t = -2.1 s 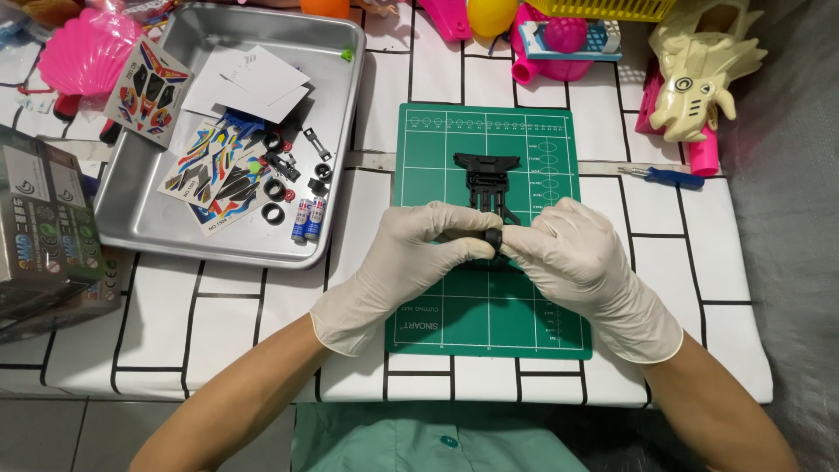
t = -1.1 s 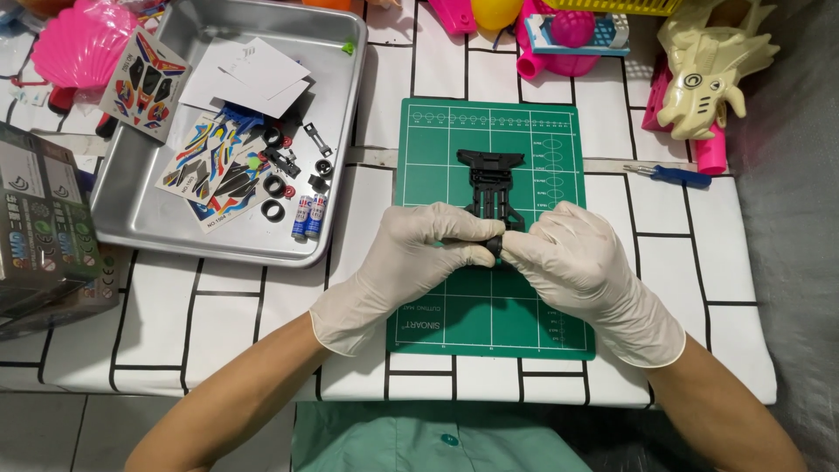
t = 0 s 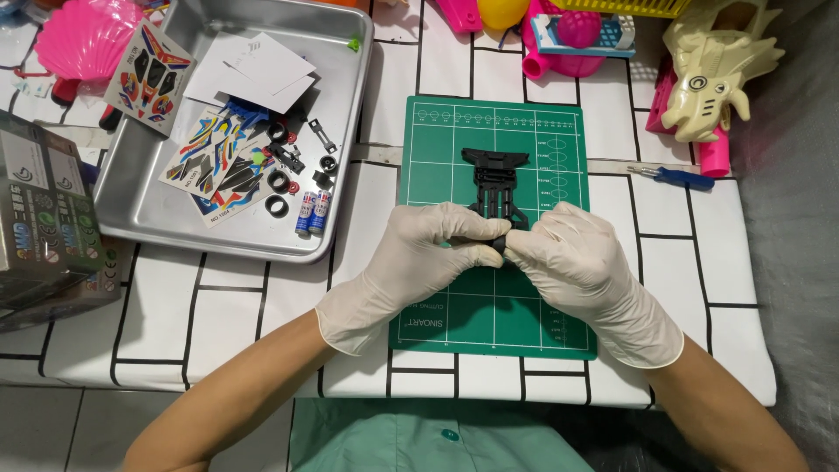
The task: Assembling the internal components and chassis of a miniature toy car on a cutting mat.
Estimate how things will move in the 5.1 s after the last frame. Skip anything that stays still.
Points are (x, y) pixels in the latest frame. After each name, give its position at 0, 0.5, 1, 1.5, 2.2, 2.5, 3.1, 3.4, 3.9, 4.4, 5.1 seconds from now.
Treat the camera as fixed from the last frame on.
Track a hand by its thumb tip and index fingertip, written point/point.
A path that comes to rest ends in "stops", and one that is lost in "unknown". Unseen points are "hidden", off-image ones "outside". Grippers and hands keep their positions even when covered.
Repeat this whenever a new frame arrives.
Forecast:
black wheel with metal axle: (499, 244) (505, 229) (505, 220) (505, 230) (507, 239) (506, 237) stops
left hand: (508, 262)/(504, 223) (510, 243)/(511, 203) (505, 233)/(505, 191) (507, 244)/(512, 199) (509, 254)/(519, 215) (512, 254)/(519, 212) (509, 253)/(508, 207) (507, 256)/(507, 211) (509, 258)/(504, 209) (510, 255)/(506, 207) (505, 252)/(507, 203)
right hand: (510, 229)/(497, 227) (511, 223)/(504, 218) (517, 220)/(513, 216) (515, 229)/(517, 233) (518, 230)/(514, 234) (521, 227)/(515, 237) (516, 222)/(514, 242) (517, 226)/(519, 237) (511, 231)/(527, 225) (516, 234)/(541, 233) (513, 235)/(510, 236)

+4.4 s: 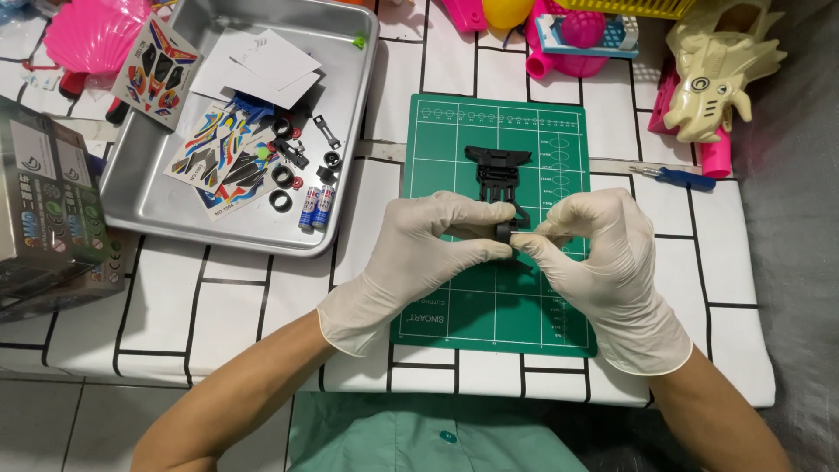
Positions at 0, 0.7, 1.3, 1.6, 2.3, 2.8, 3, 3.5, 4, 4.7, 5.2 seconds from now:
black wheel with metal axle: (503, 232) (506, 231) (503, 210) (520, 198) (562, 172) stops
white paper cards: (274, 67) (274, 67) (274, 67) (274, 67) (274, 67) (274, 67) (274, 67) (274, 67) (282, 45) stops
blue car body shell: (253, 108) (253, 108) (253, 108) (253, 108) (253, 108) (253, 108) (253, 108) (253, 108) (264, 82) stops
left hand: (514, 250)/(511, 203) (510, 248)/(512, 200) (508, 227)/(505, 179) (500, 224)/(503, 183) (448, 183)/(451, 156) (302, 93)/(295, 79) (261, 115)/(257, 115) (252, 148)/(238, 147) (302, 153)/(287, 93) (294, 131)/(289, 139) (273, 151)/(284, 159)
right hand: (520, 231)/(545, 230) (517, 232)/(514, 232) (542, 207)/(529, 201) (562, 193)/(567, 186) (592, 153)/(589, 156) (579, 152)/(577, 154) (583, 150)/(585, 144) (619, 135)/(619, 129) (622, 135)/(615, 135) (614, 139)/(607, 138) (615, 141)/(610, 141)

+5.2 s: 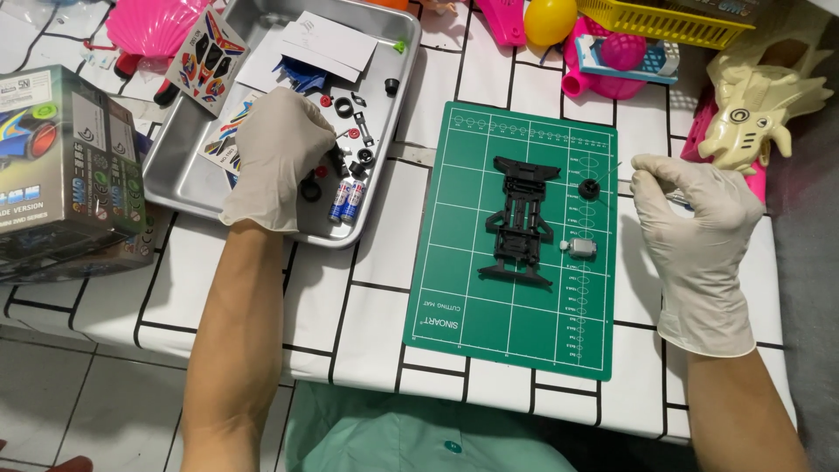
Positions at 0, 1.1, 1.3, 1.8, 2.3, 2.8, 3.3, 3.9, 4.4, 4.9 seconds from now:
thin metal axle: hidden hidden hidden (532, 233) (564, 200) (561, 204) (558, 206) (543, 226) (535, 231) (534, 232)
black wheel hub: (358, 170) (358, 170) (358, 170) (358, 170) (358, 170) (365, 159) (397, 137) (530, 220) stops
left hand: (306, 145)/(315, 153) (337, 103)/(344, 94) (410, 127)/(418, 77) (529, 237)/(533, 216) (357, 153)/(365, 137) (360, 175)/(365, 155) (402, 151)/(409, 119) (524, 237)/(537, 196) stops
right hand: (646, 162)/(641, 161) (643, 166)/(645, 157) (604, 190)/(611, 173) (535, 237)/(535, 221) (578, 206)/(567, 196) (570, 205)/(560, 202) (570, 208)/(560, 205) (560, 226)/(550, 223) (551, 233)/(538, 227) (550, 232)/(538, 227)

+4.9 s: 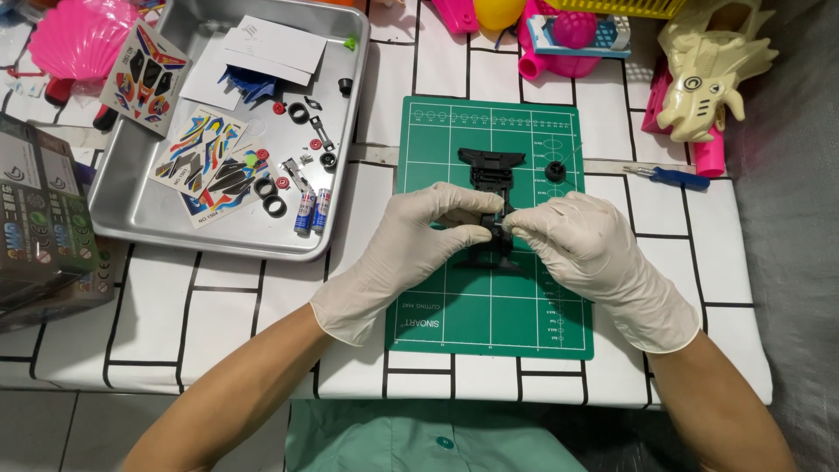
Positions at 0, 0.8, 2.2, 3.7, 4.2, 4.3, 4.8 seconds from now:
right hand: (518, 223)/(505, 219) (515, 230)/(502, 243) (517, 228)/(505, 227) (515, 233)/(505, 233) stops

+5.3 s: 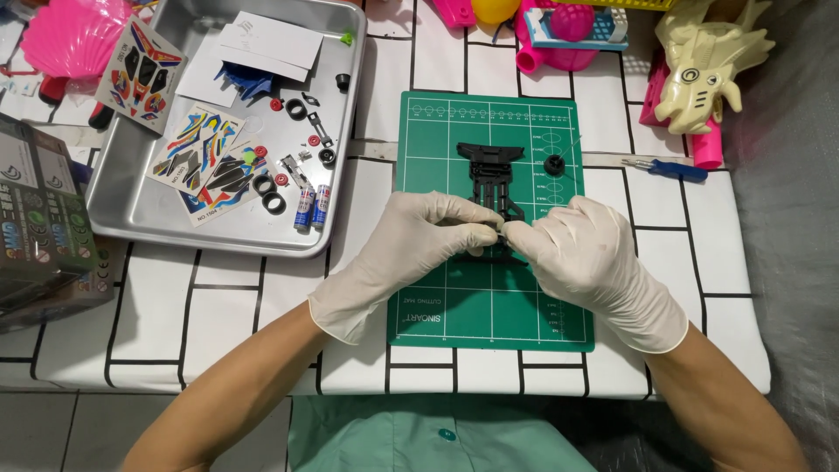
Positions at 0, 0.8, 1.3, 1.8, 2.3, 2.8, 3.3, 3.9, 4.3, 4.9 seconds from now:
black wheel hub: (496, 231) (495, 233) (496, 234) (496, 228) (498, 232) (499, 232) (513, 217) (512, 217) (519, 213) (511, 215)
black rubber tire: (265, 185) (265, 185) (265, 185) (265, 185) (265, 185) (265, 185) (265, 186) (368, 190) (486, 195) (506, 214)
left hand: (496, 241)/(498, 211) (500, 245)/(503, 206) (503, 247)/(504, 214) (506, 242)/(503, 201) (501, 239)/(515, 210) (490, 256)/(504, 194) (273, 181)/(251, 164) (279, 169)/(266, 149) (483, 204)/(495, 164) (504, 225)/(512, 185)
right hand: (519, 219)/(518, 233) (504, 227)/(494, 232) (504, 230)/(494, 238) (508, 226)/(495, 224) (511, 229)/(505, 251) (505, 236)/(494, 236) (522, 221)/(513, 226) (521, 222)/(510, 226) (529, 215)/(521, 223) (520, 212)/(512, 213)

